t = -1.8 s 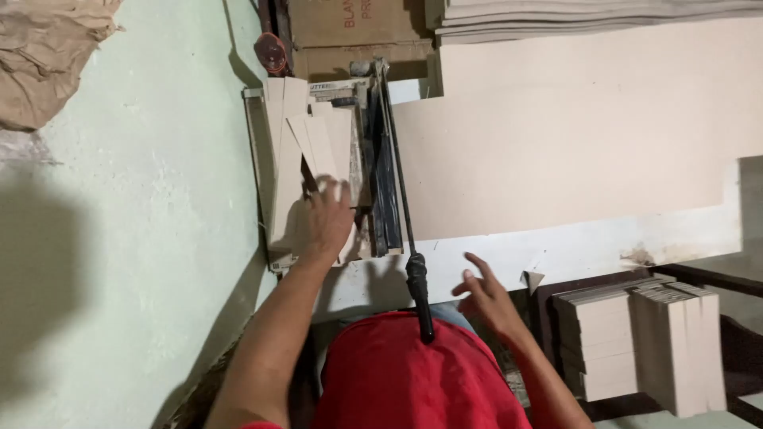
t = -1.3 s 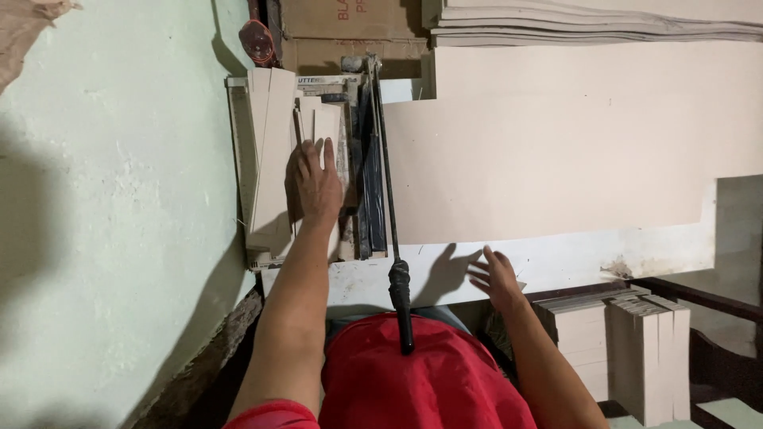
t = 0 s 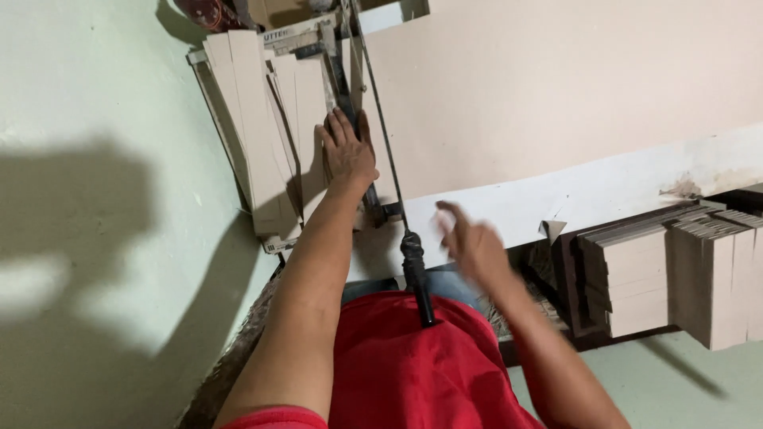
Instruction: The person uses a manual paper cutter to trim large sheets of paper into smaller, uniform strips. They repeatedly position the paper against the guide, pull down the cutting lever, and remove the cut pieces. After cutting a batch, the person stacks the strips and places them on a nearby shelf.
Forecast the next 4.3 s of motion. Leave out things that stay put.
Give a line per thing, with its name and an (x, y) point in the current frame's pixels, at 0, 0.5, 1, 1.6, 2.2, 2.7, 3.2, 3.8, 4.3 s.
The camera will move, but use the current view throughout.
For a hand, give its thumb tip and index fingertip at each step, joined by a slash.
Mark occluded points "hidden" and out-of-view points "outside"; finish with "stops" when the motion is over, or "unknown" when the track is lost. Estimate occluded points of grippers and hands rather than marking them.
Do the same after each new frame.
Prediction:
cutter blade lever with black handle: (395, 179) (390, 161) (396, 185) (396, 185) (391, 170) (392, 164) (398, 185) stops
beige paper strip: hidden (371, 124) (359, 146) (313, 135) (314, 138) (314, 138) (314, 138) hidden hidden
beige paper strip: hidden hidden hidden hidden hidden (372, 124) (368, 135) (315, 144) (312, 140)
left hand: (375, 173)/(357, 125) (376, 177)/(361, 114) (373, 196)/(369, 202) (358, 177)/(364, 148) (375, 180)/(362, 124) (378, 181)/(364, 119) (371, 168)/(380, 168) (340, 206)/(355, 193) (381, 182)/(354, 140)
right hand: (433, 227)/(441, 215) (412, 262)/(417, 222) (468, 205)/(477, 198) (477, 185)/(475, 190) (382, 277)/(408, 223) (407, 258)/(412, 220) (432, 247)/(447, 216) (503, 186)/(500, 192) (457, 194)/(456, 205)

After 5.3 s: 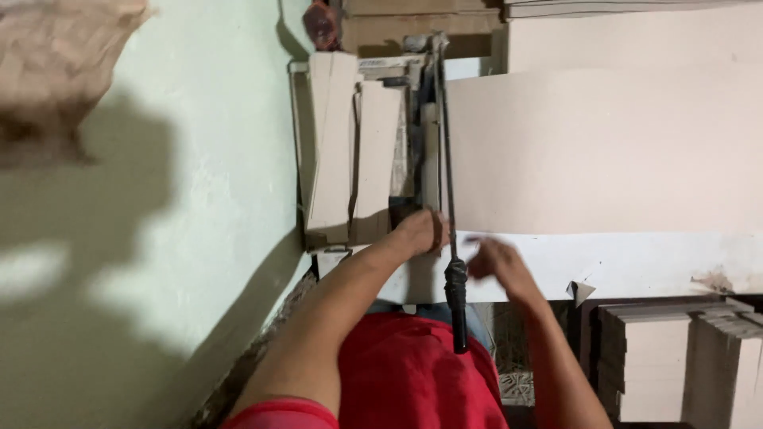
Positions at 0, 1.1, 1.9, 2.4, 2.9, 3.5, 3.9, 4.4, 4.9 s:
large beige paper sheet: (620, 149) (625, 165) (601, 169) (604, 167) (604, 167) (573, 165) (579, 167) stops
cutter blade lever with black handle: (451, 209) (451, 209) (451, 209) (442, 188) (440, 208) (440, 208) (440, 208) (440, 190) (440, 209)
beige paper strip: (432, 173) (362, 158) stops
beige paper strip: hidden hidden hidden (434, 151) (422, 165) (386, 144) (382, 134) (382, 134) hidden
beige paper strip: hidden hidden hidden hidden hidden hidden hidden (432, 150) (413, 165)
left hand: (441, 209)/(451, 215) (397, 216)/(402, 201) (424, 211)/(416, 160) (425, 211)/(426, 151) (424, 226)/(414, 234) (418, 204)/(425, 173) (424, 204)/(411, 161) (425, 206)/(425, 149) (417, 230)/(410, 239)
right hand: (478, 238)/(463, 240) (571, 222)/(571, 235) (499, 244)/(495, 253) (440, 285)/(453, 250) (508, 241)/(513, 243) (494, 226)/(487, 231) (466, 241)/(474, 249) (439, 285)/(455, 249) (499, 243)/(502, 247)

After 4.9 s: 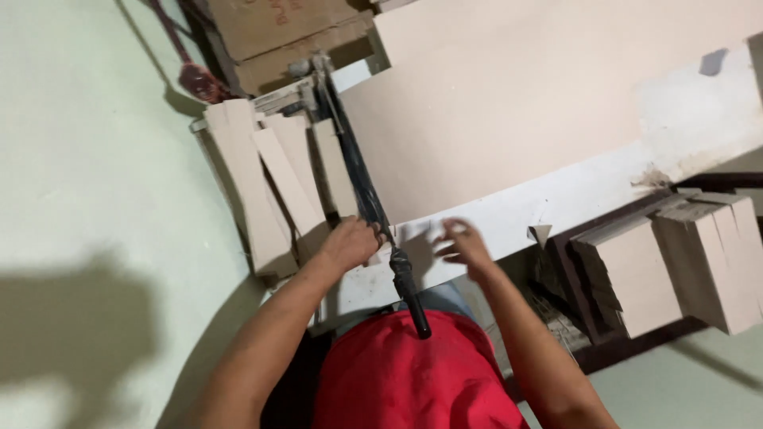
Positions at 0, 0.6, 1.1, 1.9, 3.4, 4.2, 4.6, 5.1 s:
large beige paper sheet: (495, 133) (473, 128) (474, 126) (480, 120) (463, 117) (463, 116) (461, 122) (467, 124)
cutter blade lever with black handle: (381, 212) (381, 212) (381, 212) (376, 195) (380, 205) (380, 205) (373, 196) (379, 193)
beige paper strip: (341, 181) (297, 190) (293, 185) (293, 185) hidden hidden hidden hidden
beige paper strip: hidden hidden hidden (352, 161) (297, 177) (296, 170) stops
left hand: (368, 237)/(365, 248) (347, 220)/(343, 210) (365, 214)/(341, 178) (366, 215)/(349, 165) (324, 219)/(306, 190) (369, 209)/(346, 161) stops
right hand: (439, 222)/(447, 224) (440, 206)/(439, 217) (414, 242)/(417, 230) (406, 281)/(403, 241) (447, 195)/(443, 208) (445, 197)/(441, 214) (379, 288)/(393, 234) (399, 284)/(403, 244)

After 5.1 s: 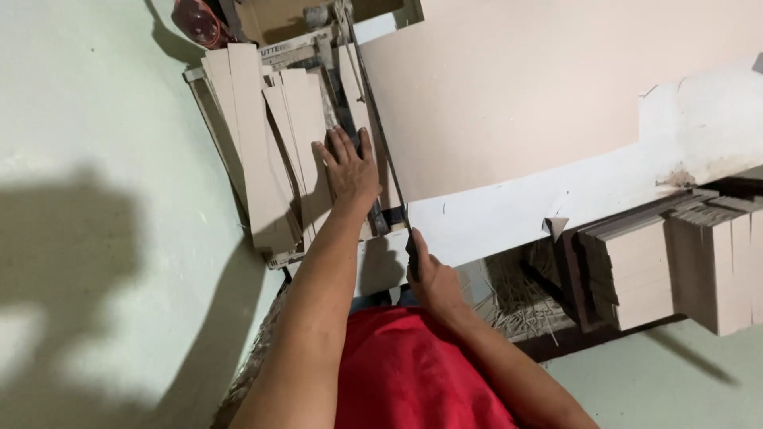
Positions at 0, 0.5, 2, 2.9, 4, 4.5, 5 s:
large beige paper sheet: (501, 101) (501, 101) (501, 101) (501, 101) (479, 116) (488, 115) (488, 115)
cutter blade lever with black handle: (393, 174) (397, 199) (392, 171) (397, 194) (397, 194) (393, 175) (401, 200)
beige paper strip: (367, 125) (330, 155) (305, 144) hidden hidden hidden hidden
beige paper strip: hidden hidden (368, 129) (337, 159) (311, 147) stops
beige paper strip: hidden hidden hidden hidden hidden (368, 134) (362, 159)
left hand: (378, 193)/(361, 135) (373, 219)/(371, 218) (380, 194)/(363, 137) (375, 223)/(371, 228) (382, 199)/(356, 153) (382, 200)/(365, 140) (383, 214)/(380, 223)
right hand: (410, 276)/(418, 233) (465, 211)/(468, 211) (415, 264)/(422, 228) (478, 204)/(482, 204) (431, 230)/(436, 216) (413, 268)/(417, 228) (466, 226)/(458, 222)

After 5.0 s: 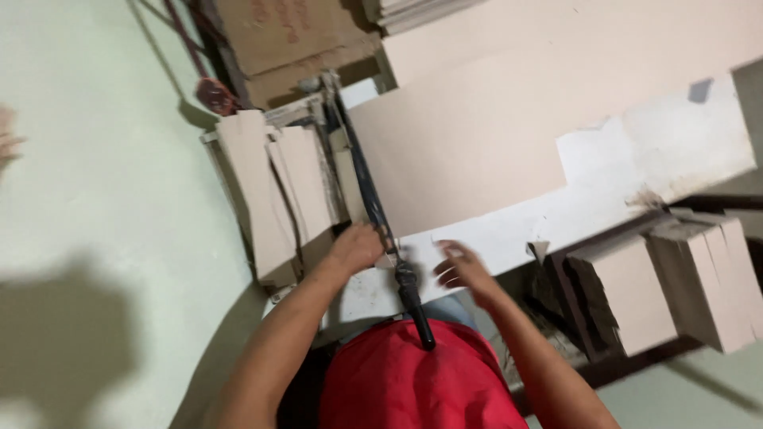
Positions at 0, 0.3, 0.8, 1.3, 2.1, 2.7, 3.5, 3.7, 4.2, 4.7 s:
large beige paper sheet: (455, 149) (455, 149) (593, 193) (593, 172) (556, 141) (513, 155) (457, 159) (454, 143) (455, 142) (443, 143)
cutter blade lever with black handle: (386, 224) (386, 224) (386, 224) (386, 224) (386, 224) (386, 224) (386, 224) (386, 224) (386, 224) (377, 208)
beige paper strip: (354, 197) (311, 197) (310, 187) (304, 195) stops
left hand: (374, 243)/(371, 251) (339, 252)/(340, 242) (348, 254)/(338, 237) (361, 315)/(351, 302) (396, 352)/(383, 341) (358, 367)/(348, 358) (356, 296)/(354, 282) (358, 255)/(351, 238) (367, 214)/(345, 184) (362, 211)/(346, 171)
right hand: (444, 245)/(439, 244) (485, 205)/(488, 212) (649, 261)/(636, 262) (676, 122)/(678, 124) (543, 204)/(536, 216) (500, 222)/(504, 230) (431, 232)/(432, 244) (426, 219)/(424, 235) (426, 214)/(423, 234) (390, 297)/(398, 252)

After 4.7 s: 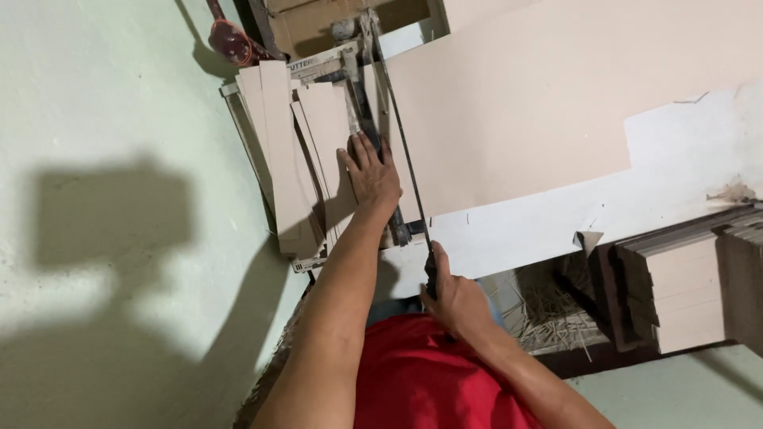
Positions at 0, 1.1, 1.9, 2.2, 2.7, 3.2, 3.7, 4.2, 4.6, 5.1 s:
large beige paper sheet: (501, 117) (513, 123) (494, 122) (484, 123) (494, 117) (494, 117) (481, 130) (470, 124) (483, 119) (483, 119)
beige paper strip: hidden (355, 167) (326, 154) (326, 154) (326, 154) hidden hidden hidden hidden hidden
beige paper strip: hidden hidden hidden hidden (392, 146) (371, 157) (333, 160) (329, 153) stops
left hand: (396, 188)/(382, 142) (396, 228)/(392, 236) (407, 201)/(384, 154) (397, 201)/(377, 158) (397, 201)/(384, 147) (401, 224)/(395, 229) (374, 210)/(375, 200) (401, 199)/(383, 153) stops
right hand: (423, 292)/(435, 244) (483, 232)/(481, 229) (468, 203)/(462, 220) (449, 228)/(452, 230) (434, 279)/(441, 240) (489, 220)/(494, 219) (480, 206)/(475, 218) (453, 222)/(455, 234) (434, 275)/(440, 241) (436, 280)/(438, 237)

